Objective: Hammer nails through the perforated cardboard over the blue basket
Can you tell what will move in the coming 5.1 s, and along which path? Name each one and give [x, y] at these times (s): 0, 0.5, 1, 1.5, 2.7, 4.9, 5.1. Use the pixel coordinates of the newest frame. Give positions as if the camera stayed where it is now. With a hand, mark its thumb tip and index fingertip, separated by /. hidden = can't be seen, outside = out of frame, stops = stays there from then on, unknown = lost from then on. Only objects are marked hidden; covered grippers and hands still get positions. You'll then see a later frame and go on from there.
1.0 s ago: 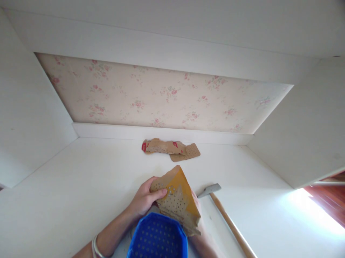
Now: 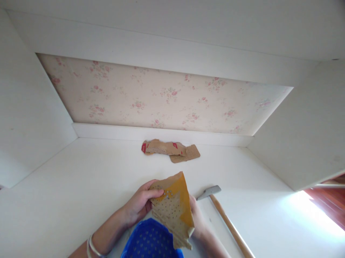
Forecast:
right hand: [171, 206]/[167, 199] [172, 206]/[167, 205] [174, 202]/[170, 206] [175, 204]/[169, 199] [171, 207]/[166, 198] unknown

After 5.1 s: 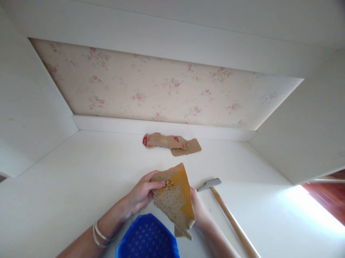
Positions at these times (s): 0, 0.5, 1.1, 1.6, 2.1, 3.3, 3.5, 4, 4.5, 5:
yellow and brown perforated cardboard: [175, 196] [169, 175] [174, 178] [182, 183] [180, 183] [158, 158] [158, 158] [158, 157] [159, 159] [174, 175]
bunch of steel nails: [169, 184] [164, 172] [171, 178] [174, 178] [173, 177] [175, 180] [174, 182] [171, 180] [169, 182] [172, 182]
left hand: [166, 185]/[166, 178] [160, 172]/[159, 167] [167, 186]/[167, 179] [167, 192]/[173, 186] [164, 186]/[171, 182] [152, 165]/[149, 162] [152, 164]/[149, 162] [151, 164]/[150, 162] [154, 165]/[152, 164] [165, 180]/[168, 177]
right hand: [172, 201]/[168, 197] [195, 187]/[195, 190] [180, 178]/[169, 185] [172, 187]/[168, 197] [174, 185]/[169, 198] [177, 184]/[176, 190] [177, 186]/[177, 192] [176, 183]/[175, 185] [176, 183]/[173, 184] [173, 186]/[175, 181]

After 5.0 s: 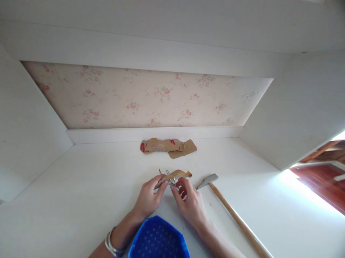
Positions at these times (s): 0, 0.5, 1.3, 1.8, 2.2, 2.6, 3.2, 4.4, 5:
yellow and brown perforated cardboard: [174, 176] [177, 181] [155, 161] [153, 159] [152, 158] [154, 159] [162, 165] [158, 160] [179, 180]
left hand: [166, 183]/[168, 179] [168, 187]/[170, 183] [152, 169]/[150, 168] [147, 166]/[147, 166] [146, 165]/[147, 166] [148, 165]/[148, 166] [156, 170]/[156, 170] [154, 172]/[154, 167] [167, 186]/[170, 176]
right hand: [174, 187]/[176, 182] [177, 187]/[172, 190] [173, 190]/[170, 194] [158, 194]/[155, 191] [148, 201]/[151, 201] [160, 201]/[159, 207] [173, 197]/[169, 199] [176, 196]/[178, 206] [175, 195]/[174, 200]

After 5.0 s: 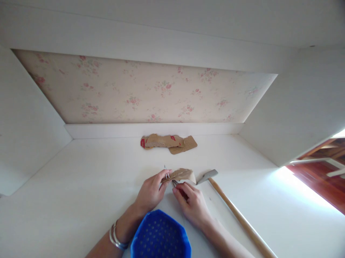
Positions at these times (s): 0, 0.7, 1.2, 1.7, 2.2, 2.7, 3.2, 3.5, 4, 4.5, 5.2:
yellow and brown perforated cardboard: [180, 176] [181, 177] [183, 175] [185, 177] [187, 179] [189, 181] [188, 181] [182, 175] [182, 175] [165, 158] [160, 159]
left hand: [168, 181]/[170, 171] [166, 182]/[174, 173] [170, 184]/[176, 173] [171, 187]/[178, 176] [174, 190]/[183, 179] [173, 189]/[182, 178] [171, 186]/[179, 174] [168, 181]/[175, 171] [167, 180]/[174, 174] [155, 170]/[156, 167] [145, 161]/[148, 161]
right hand: [175, 189]/[175, 194] [174, 190]/[172, 190] [181, 181]/[176, 183] [175, 187]/[173, 189] [175, 187]/[177, 201] [175, 186]/[176, 204] [175, 186]/[176, 202] [175, 188]/[176, 203] [177, 189]/[177, 204] [179, 193]/[180, 208] [180, 194]/[182, 202]

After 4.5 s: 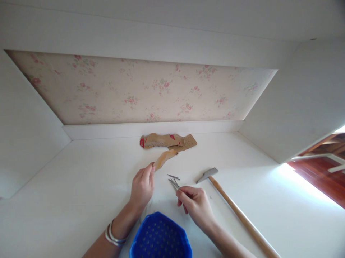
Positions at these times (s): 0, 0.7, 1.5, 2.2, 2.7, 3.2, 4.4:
left hand: [154, 169]/[156, 166] [144, 160]/[147, 161] [151, 163]/[151, 166] [152, 162]/[152, 166] [153, 162]/[153, 168] [153, 163]/[154, 167] [148, 161]/[151, 166]
right hand: [179, 192]/[180, 207] [180, 193]/[183, 201] [178, 189]/[177, 183] [180, 186]/[175, 188] stops

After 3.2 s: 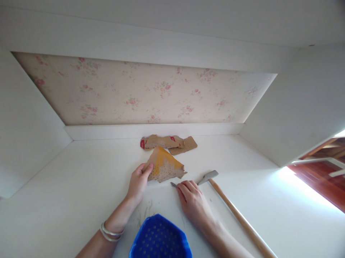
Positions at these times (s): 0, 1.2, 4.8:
yellow and brown perforated cardboard: [164, 165] [163, 164] [122, 147]
left hand: [154, 164]/[154, 168] [148, 162]/[152, 167] [150, 152]/[153, 148]

